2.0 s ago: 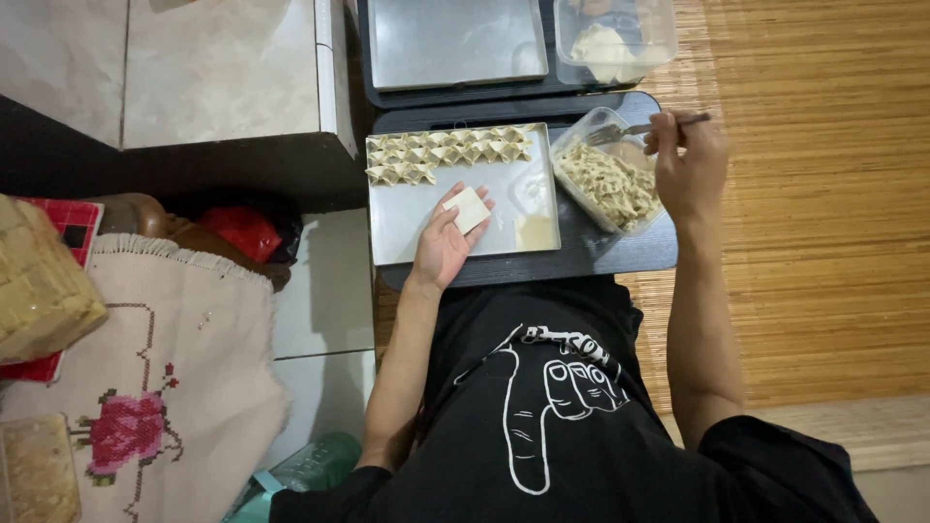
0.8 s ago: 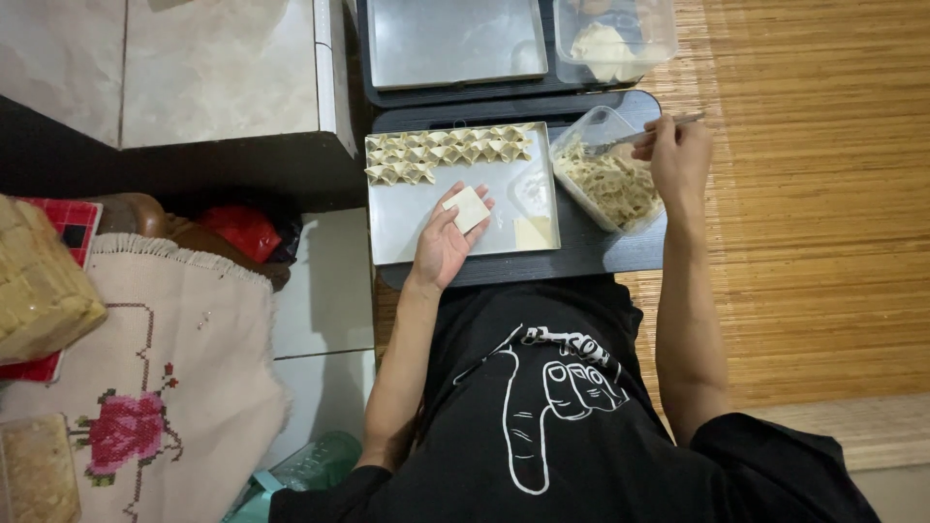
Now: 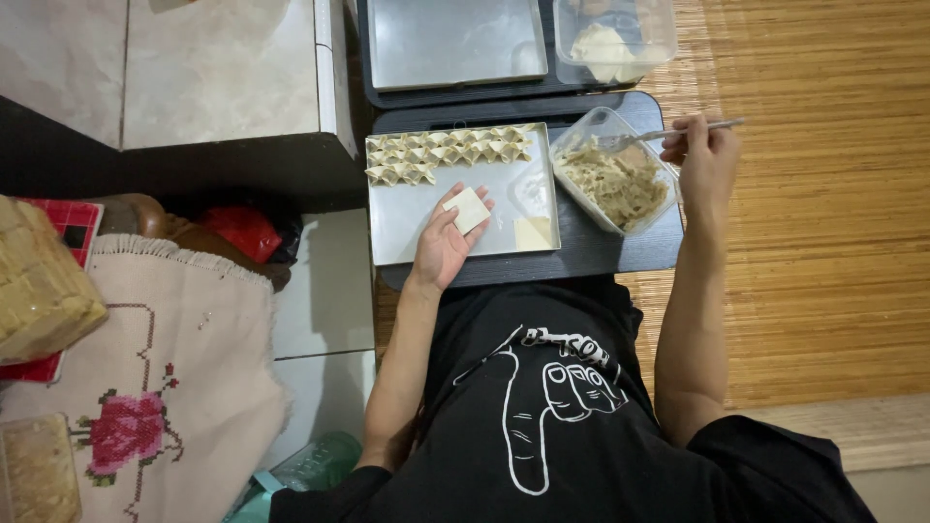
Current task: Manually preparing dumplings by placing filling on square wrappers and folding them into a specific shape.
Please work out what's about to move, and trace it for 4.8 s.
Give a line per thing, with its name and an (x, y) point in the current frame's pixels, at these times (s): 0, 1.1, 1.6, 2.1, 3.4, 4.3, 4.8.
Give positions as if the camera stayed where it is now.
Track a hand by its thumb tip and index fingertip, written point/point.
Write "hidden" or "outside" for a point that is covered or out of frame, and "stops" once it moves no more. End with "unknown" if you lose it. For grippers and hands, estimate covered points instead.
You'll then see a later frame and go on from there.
square dumpling wrapper: (466, 211) (514, 159) (533, 163) (535, 166) (513, 152) (524, 173) (516, 165)
metal fork: (663, 134) (604, 148) (601, 159) (606, 158) (649, 164) (647, 193) (656, 179)
left hand: (455, 210)/(461, 183) (489, 159)/(506, 120) (505, 162)/(529, 116) (512, 163)/(539, 122) (484, 156)/(499, 111) (508, 170)/(533, 135) (495, 163)/(519, 125)
right hand: (699, 119)/(675, 126) (663, 144)/(639, 147) (653, 152)/(637, 151) (659, 151)/(645, 148) (685, 173)/(664, 165) (674, 214)/(666, 210) (695, 187)/(692, 182)

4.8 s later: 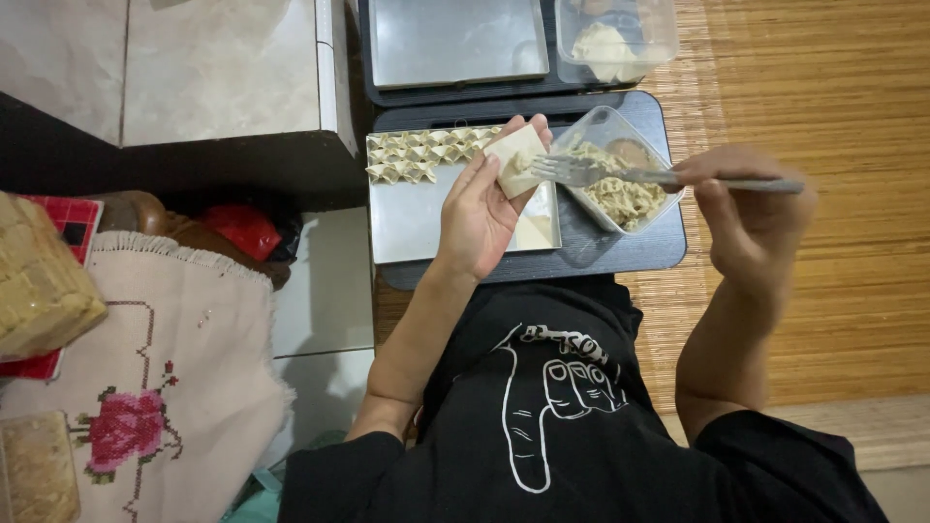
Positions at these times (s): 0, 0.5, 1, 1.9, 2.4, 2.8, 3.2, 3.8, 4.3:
square dumpling wrapper: (517, 161) (520, 160) (514, 154) (536, 159) (524, 150) (510, 142) (500, 148) (488, 186) (489, 191)
metal fork: (658, 176) (644, 167) (677, 157) (668, 164) (649, 166) (637, 181) (703, 148) (632, 140) (630, 136)
left hand: (497, 159)/(521, 121) (501, 162)/(522, 120) (495, 156)/(513, 116) (514, 156)/(534, 144) (499, 151)/(513, 117) (485, 145)/(494, 109) (472, 146)/(483, 111) (461, 181)/(475, 157) (465, 186)/(478, 160)
right hand: (698, 184)/(695, 179) (669, 174)/(667, 163) (707, 163)/(704, 155) (688, 168)/(690, 167) (675, 169)/(675, 161) (657, 197)/(660, 185) (728, 156)/(731, 147) (638, 139)/(635, 145) (642, 125)/(636, 136)

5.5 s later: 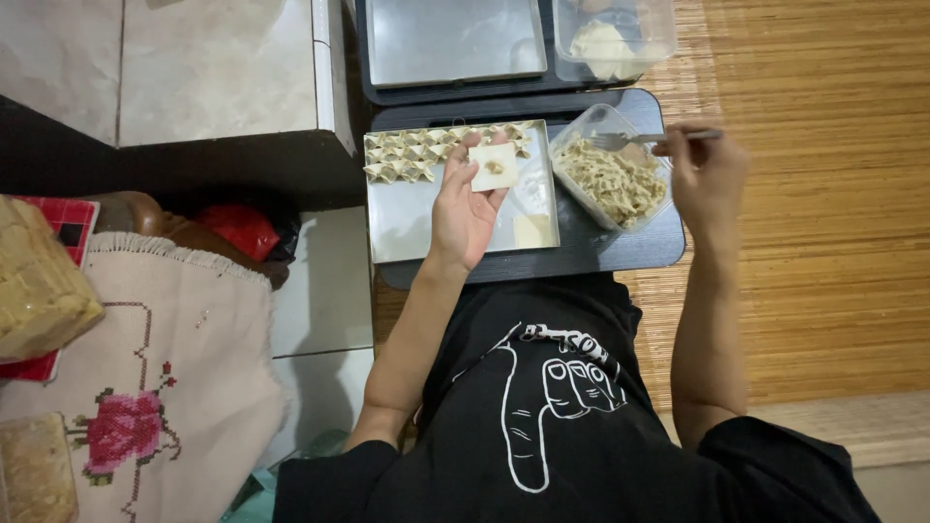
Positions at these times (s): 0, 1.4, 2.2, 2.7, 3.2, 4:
square dumpling wrapper: (493, 166) (489, 164) (497, 137) (509, 139) (535, 151) (521, 144)
metal fork: (654, 138) (651, 141) (582, 160) (579, 166) (611, 155) (599, 161)
left hand: (473, 166)/(476, 135) (467, 161)/(468, 136) (469, 155)/(460, 145) (471, 147)/(471, 147) (499, 144)/(523, 120) (487, 141)/(505, 129)
right hand: (673, 133)/(671, 130) (668, 137)/(657, 136) (630, 192)/(621, 175) (615, 182)/(612, 170) (665, 151)/(656, 142) (651, 161)/(645, 158)

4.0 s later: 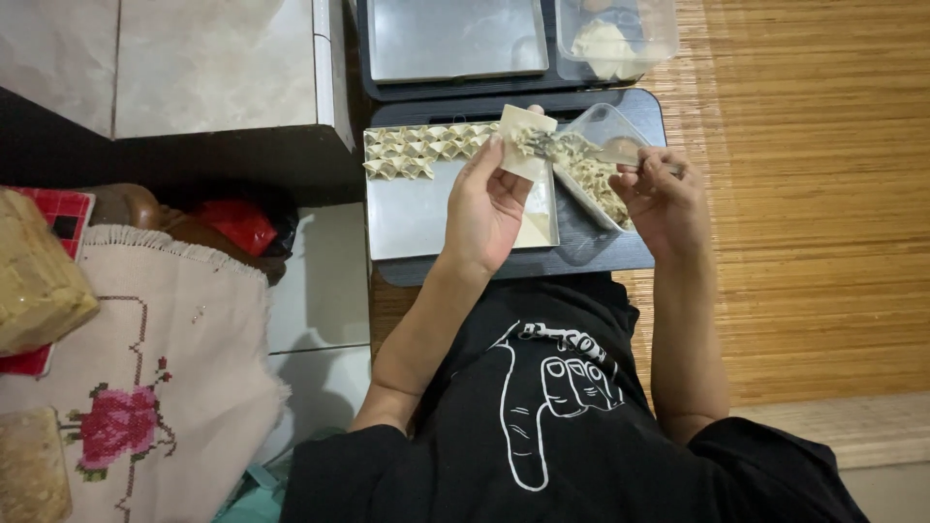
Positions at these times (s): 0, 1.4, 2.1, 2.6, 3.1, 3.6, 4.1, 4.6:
square dumpling wrapper: (525, 142) (495, 227) (477, 157) (489, 162) (510, 155) (500, 171) (498, 169) (503, 164)
metal fork: (603, 160) (668, 179) stops
left hand: (490, 139)/(509, 127) (469, 216)/(484, 195) (439, 178)/(446, 119) (463, 188)/(456, 119) (516, 192)/(482, 122) (515, 193)/(474, 131) (512, 185)/(470, 126) (512, 182)/(474, 126)
right hand: (653, 161)/(647, 158) (692, 178)/(708, 157) (523, 181)/(508, 164) (527, 158)/(518, 143) (536, 152)/(534, 146) (526, 169)/(527, 167) (512, 179)/(521, 166) (516, 172)/(526, 167)

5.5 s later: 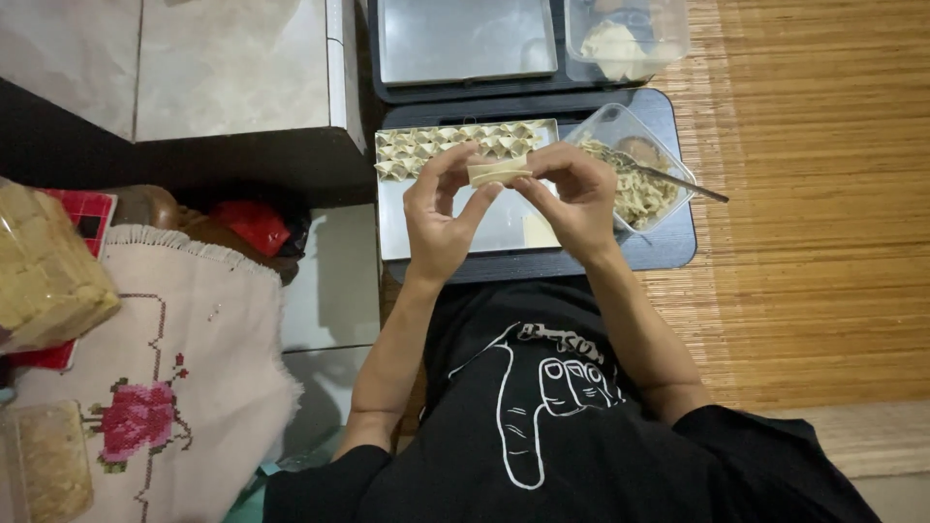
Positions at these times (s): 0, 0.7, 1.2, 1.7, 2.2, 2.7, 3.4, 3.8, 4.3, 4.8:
square dumpling wrapper: (498, 171) (495, 154) (527, 162) (520, 156) (520, 157) (515, 156) (511, 170) (506, 164) (510, 171) (510, 171)
left hand: (502, 187)/(477, 142) (504, 164)/(468, 132) (542, 199)/(499, 154) (525, 181)/(488, 140) (493, 171)/(475, 134) (483, 164)/(478, 137) (529, 199)/(486, 126) (514, 188)/(475, 127) (522, 189)/(475, 127) (521, 184)/(475, 126)
right hand: (512, 179)/(522, 172) (530, 166)/(548, 167) (534, 161)/(538, 148) (520, 166)/(528, 153) (535, 156)/(537, 153) (544, 148)/(540, 152) (533, 162)/(539, 168) (538, 178)/(553, 138) (523, 180)/(534, 170) (521, 179)/(535, 168)

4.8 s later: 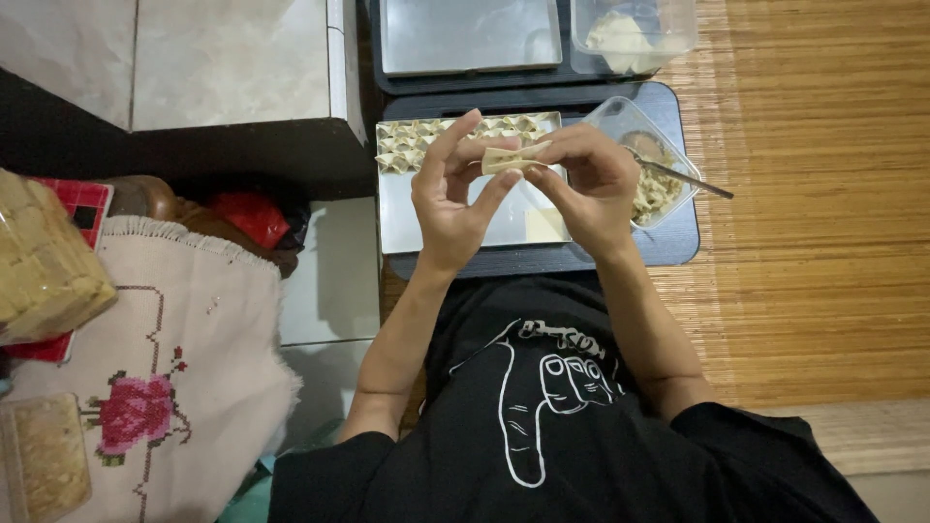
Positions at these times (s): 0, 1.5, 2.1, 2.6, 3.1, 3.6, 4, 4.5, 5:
square dumpling wrapper: (513, 158) (526, 175) (533, 180) (530, 176) (538, 182) stops
left hand: (524, 173)/(478, 110) (532, 185)/(475, 125) (531, 188)/(486, 135) (534, 182)/(492, 117) (537, 189)/(496, 134) (539, 185)/(504, 133) (541, 187)/(506, 128) (542, 185)/(504, 124) (542, 181)/(511, 131)
right hand: (524, 167)/(538, 156) (544, 174)/(555, 162) (560, 178)/(558, 160) (561, 169)/(561, 151) (551, 185)/(556, 170) (548, 191)/(557, 173) (545, 191)/(556, 167) (543, 187)/(557, 173) (534, 192)/(548, 174)

